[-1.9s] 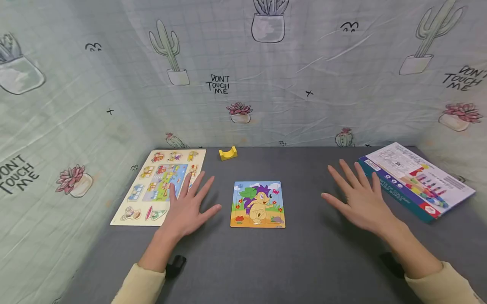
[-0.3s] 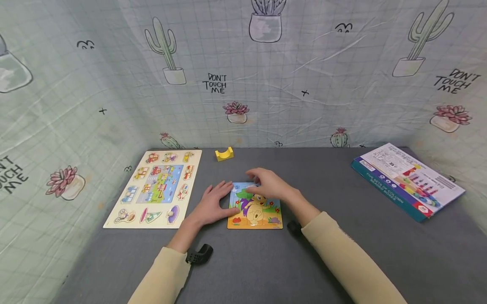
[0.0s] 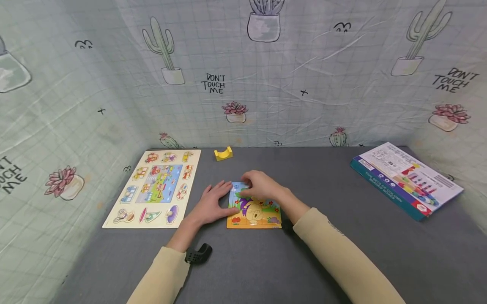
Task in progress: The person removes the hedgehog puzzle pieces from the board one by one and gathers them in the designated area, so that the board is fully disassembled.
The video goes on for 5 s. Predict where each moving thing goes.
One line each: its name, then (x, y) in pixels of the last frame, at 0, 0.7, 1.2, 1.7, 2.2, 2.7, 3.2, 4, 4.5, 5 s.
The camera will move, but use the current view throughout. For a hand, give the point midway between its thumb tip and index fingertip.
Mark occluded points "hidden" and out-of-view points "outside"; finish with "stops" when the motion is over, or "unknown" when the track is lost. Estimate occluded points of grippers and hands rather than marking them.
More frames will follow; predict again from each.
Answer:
puzzle piece with blue sky and green leaves: (239, 189) (240, 189) (240, 189) (239, 189) (240, 189) (240, 189) (243, 186) (280, 180) (295, 182) (289, 186)
right hand: (239, 188) (239, 194) (238, 194) (237, 195) (237, 194) (235, 192) (240, 183) (277, 175) (292, 178) (286, 182)

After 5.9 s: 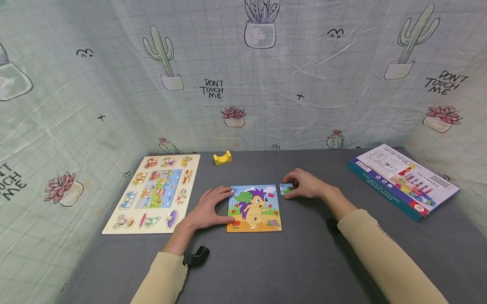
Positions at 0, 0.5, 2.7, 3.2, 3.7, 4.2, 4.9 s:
right hand: (283, 191) (284, 190) (249, 197) (249, 198) (248, 195) (249, 194) (254, 185)

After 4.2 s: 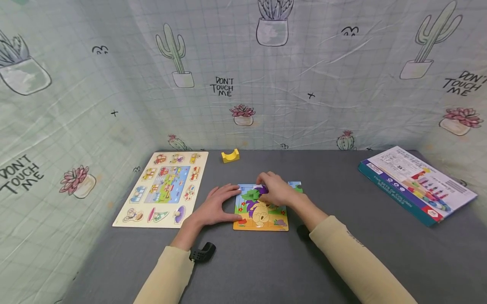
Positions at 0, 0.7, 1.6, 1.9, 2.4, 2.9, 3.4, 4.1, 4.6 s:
puzzle piece with green leaves and purple spikes: (260, 191) (263, 186) (296, 183) (305, 184) (314, 186) stops
right hand: (256, 193) (262, 184) (295, 180) (304, 182) (313, 184) (311, 186) (311, 188) (311, 187) (303, 177)

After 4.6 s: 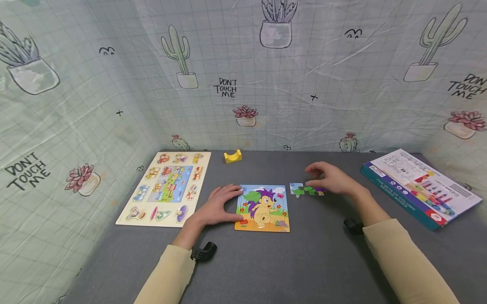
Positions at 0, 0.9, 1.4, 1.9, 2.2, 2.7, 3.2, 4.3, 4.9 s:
puzzle piece with cloud and pink butterfly: (278, 193) (278, 193) (277, 193) (277, 193) (277, 193) (278, 193) (277, 192) (275, 190) (293, 186)
right hand: (305, 179) (269, 195) (270, 200) (270, 201) (271, 201) (271, 198) (272, 197) (273, 190) (290, 185)

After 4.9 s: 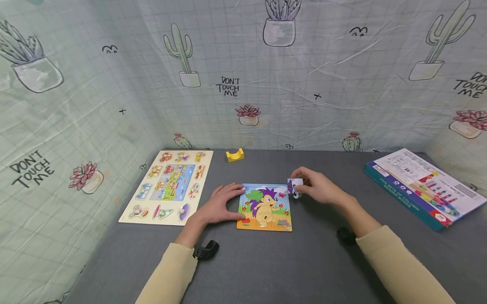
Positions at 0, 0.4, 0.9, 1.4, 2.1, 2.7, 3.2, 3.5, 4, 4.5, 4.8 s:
puzzle piece with cloud and pink butterfly: (295, 186) (318, 185) (336, 187) stops
right hand: (293, 184) (315, 183) (334, 184) (336, 185) (335, 189) (336, 189) (335, 187) (319, 181) (266, 188) (249, 202) (248, 206)

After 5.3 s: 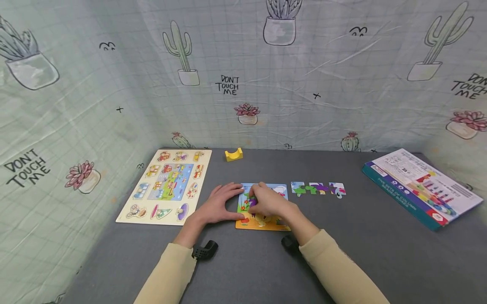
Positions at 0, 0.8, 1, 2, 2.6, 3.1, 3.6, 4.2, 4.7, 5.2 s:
puzzle piece with red flowers and purple spikes: (246, 204) (247, 204) (252, 199) (302, 203) (302, 206) stops
right hand: (247, 206) (248, 200) (254, 194) (301, 198) (302, 204) (303, 207) (303, 206) (302, 207) (302, 204) (280, 193)

